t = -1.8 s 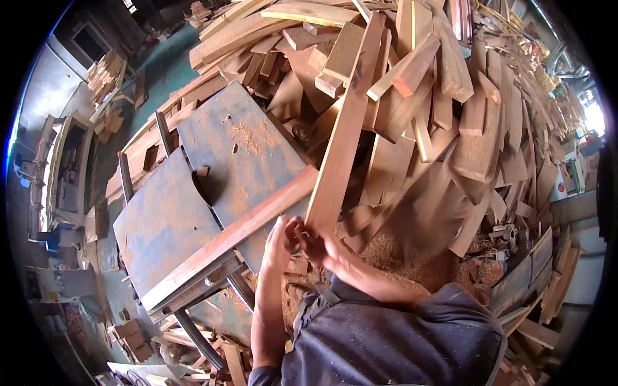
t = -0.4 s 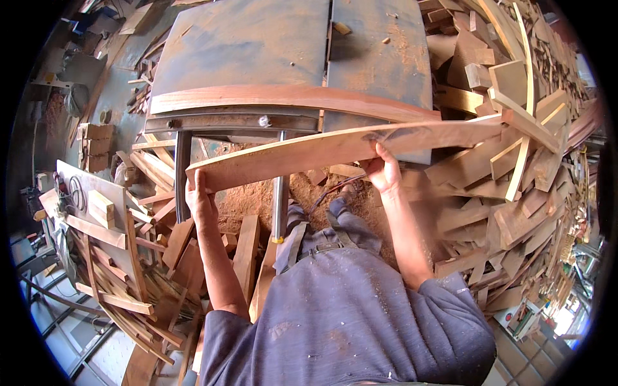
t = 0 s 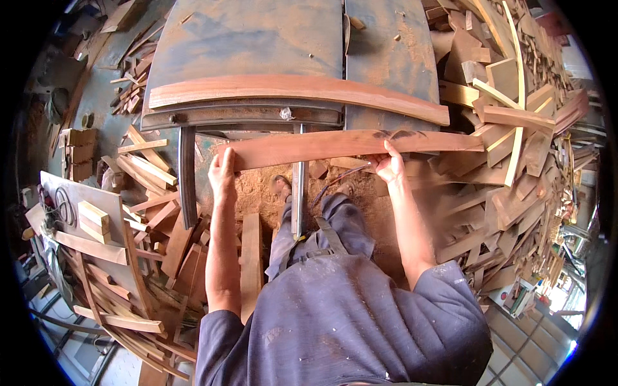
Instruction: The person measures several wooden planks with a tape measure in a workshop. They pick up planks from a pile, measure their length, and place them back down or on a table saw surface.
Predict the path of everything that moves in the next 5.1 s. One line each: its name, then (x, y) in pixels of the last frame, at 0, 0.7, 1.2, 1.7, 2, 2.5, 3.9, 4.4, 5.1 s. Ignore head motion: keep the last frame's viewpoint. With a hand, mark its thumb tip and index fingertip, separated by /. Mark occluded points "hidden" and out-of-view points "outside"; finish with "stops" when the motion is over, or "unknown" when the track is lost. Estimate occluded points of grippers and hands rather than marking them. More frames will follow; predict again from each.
wooden plank with dark marks: (348, 144) (359, 151) stops
thick reddish wooden plank: (301, 89) (301, 89) (301, 89) (301, 89) (301, 89) (301, 89) (301, 89) (301, 89) (299, 102)
yellow tape measure: hidden hidden hidden hidden (299, 291) (255, 192) (413, 114) (428, 118) (432, 118)
left hand: (228, 148)/(231, 154) (231, 168)/(234, 169) (260, 201)/(258, 199) (254, 206)/(257, 197) (261, 215)/(261, 221) (243, 186)/(243, 190) (147, 103)/(149, 108) (144, 106)/(146, 111) (143, 106)/(144, 109)
right hand: (386, 141)/(379, 140) (358, 249)/(356, 243) (319, 247)/(321, 238) (279, 291)/(291, 282) (302, 303)/(311, 288) (238, 197)/(250, 178) (405, 106)/(410, 108) (422, 112)/(426, 113) (430, 111)/(432, 115)

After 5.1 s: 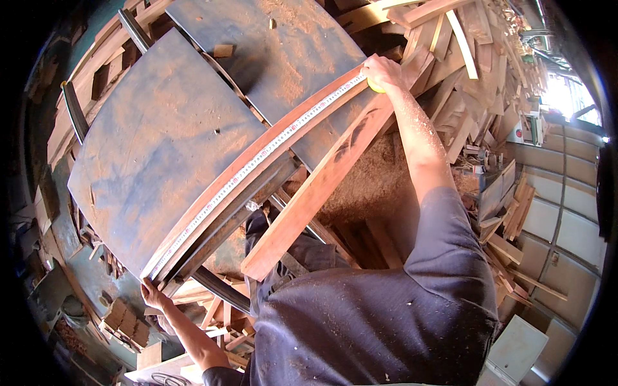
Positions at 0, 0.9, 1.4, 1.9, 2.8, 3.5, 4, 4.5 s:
yellow tape measure: (375, 83) (376, 83) (377, 83) (377, 83) (385, 94) (365, 233) (352, 253) (346, 250)
left hand: (142, 278)/(145, 276) (143, 278)/(144, 277) (143, 278)/(144, 277) (143, 278)/(144, 276) (142, 277)/(143, 276) (159, 273)/(153, 268) (240, 207)/(226, 200) (237, 187)/(223, 163)
right hand: (365, 69)/(368, 70) (362, 70)/(367, 70) (363, 70)/(368, 71) (362, 70)/(368, 70) (370, 85)/(378, 83) (344, 234)/(342, 232) (338, 242)/(332, 244) (339, 237)/(334, 237)

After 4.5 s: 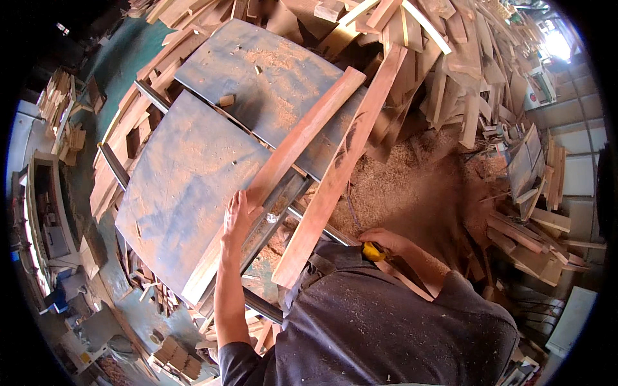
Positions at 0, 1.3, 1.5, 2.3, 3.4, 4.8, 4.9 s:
thick reddish wooden plank: (265, 181) (258, 183) (255, 181) (249, 200) (244, 225) stops
yellow tape measure: (373, 252) (382, 266) (382, 270) (385, 272) (386, 253) (340, 159) (341, 160)
left hand: (260, 207)/(244, 190) (248, 222)/(234, 207) (245, 219)/(231, 204) (236, 245)/(224, 229) (258, 228)/(237, 214) (262, 228)/(232, 224) (263, 229)/(231, 226)
right hand: (363, 240)/(360, 242) (373, 251)/(371, 252) (374, 253)/(372, 256) (375, 256)/(374, 256) (375, 238)/(377, 235) (323, 145)/(326, 133) (324, 145)/(325, 134)

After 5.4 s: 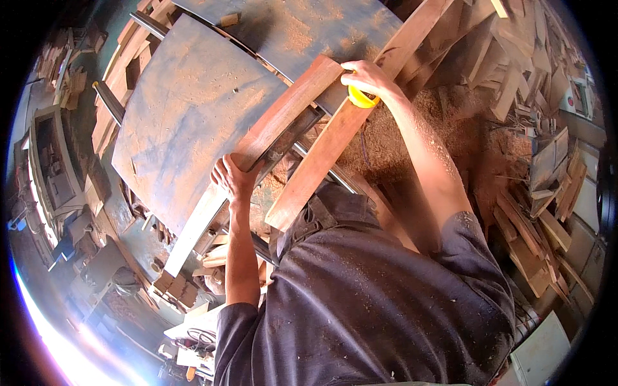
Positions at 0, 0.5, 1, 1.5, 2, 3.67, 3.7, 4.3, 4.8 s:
thick reddish wooden plank: (241, 157) (228, 151) (206, 135) (191, 121) (166, 114) (209, 194) (209, 194) (216, 215) (219, 290)
yellow tape measure: (362, 96) (378, 138) (382, 196) (391, 195) (403, 204) (365, 80) (372, 83) (412, 178) (343, 223)
sliding metal saw table: (191, 116) (176, 115) (162, 101) (154, 92) (140, 84) (184, 155) stops
left hand: (260, 163)/(228, 155) (248, 153)/(217, 145) (230, 135)/(201, 128) (217, 122)/(189, 116) (199, 101)/(173, 98) (249, 158)/(236, 154) (253, 159)/(239, 156) (225, 209)/(234, 194) (216, 275)/(220, 262)
right hand: (343, 78)/(344, 64) (381, 114)/(384, 107) (378, 179)/(387, 173) (389, 176)/(394, 176) (403, 183)/(404, 181) (336, 63)/(340, 64) (341, 65)/(347, 66) (387, 162)/(385, 155) (316, 219)/(309, 204)

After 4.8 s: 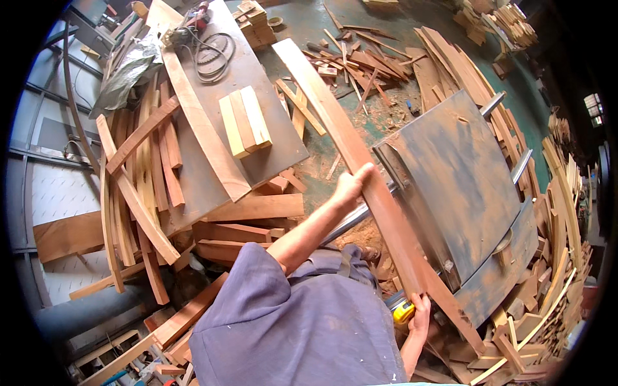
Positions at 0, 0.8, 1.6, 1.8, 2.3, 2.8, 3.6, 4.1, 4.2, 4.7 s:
wooden plank with dark marks: (446, 301) (446, 301) (446, 301) (446, 301) (446, 301) (446, 301) (446, 301) (445, 304) (443, 304) (466, 292)
thick reddish wooden plank: (361, 166) (257, 91) (238, 81) (247, 76) stops
yellow tape measure: (404, 312) (311, 216) (391, 273) (405, 297) (401, 280) (387, 262) (403, 324) (395, 338) stops
left hand: (369, 165)/(367, 167) (286, 110)/(276, 98) (258, 91)/(247, 84) (295, 100)/(284, 89) (403, 251)/(400, 246) (387, 254)/(387, 255) (397, 222)/(397, 225) (408, 277)/(424, 263) (406, 280)/(428, 267) (450, 262)/(462, 246)
right hand: (414, 293)/(417, 284) (306, 192)/(307, 196) (394, 250)/(390, 254) (409, 284)/(402, 288) (407, 261)/(394, 267) (387, 231)/(370, 242) (410, 307)/(400, 307) (412, 333)/(407, 326) (412, 335)/(408, 327) (412, 337)/(410, 330)

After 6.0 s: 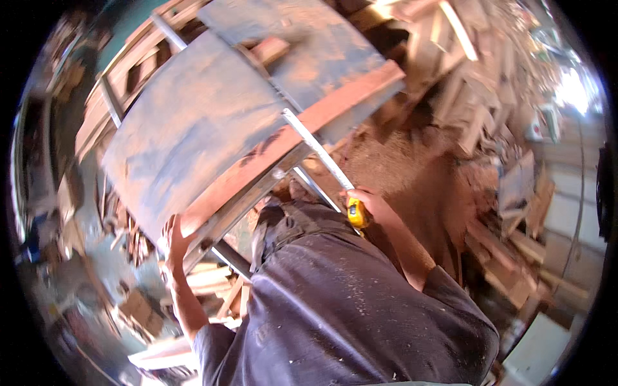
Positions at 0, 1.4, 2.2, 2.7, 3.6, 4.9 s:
wooden plank with dark marks: (282, 141) (272, 156) (295, 137) (293, 136) (293, 135) (296, 132)
yellow tape measure: (357, 213) (362, 115) (394, 94) (395, 92) (395, 90) (404, 211)
left hand: (192, 235)/(178, 215) (217, 216)/(197, 206) (209, 219)/(192, 211) (208, 222)/(193, 211) (207, 222)/(193, 212) (256, 219)/(251, 214)
right hand: (351, 192)/(342, 196) (344, 99)/(352, 99) (380, 80)/(385, 79) (384, 77)/(389, 78) (381, 77)/(389, 78) (387, 208)/(381, 206)

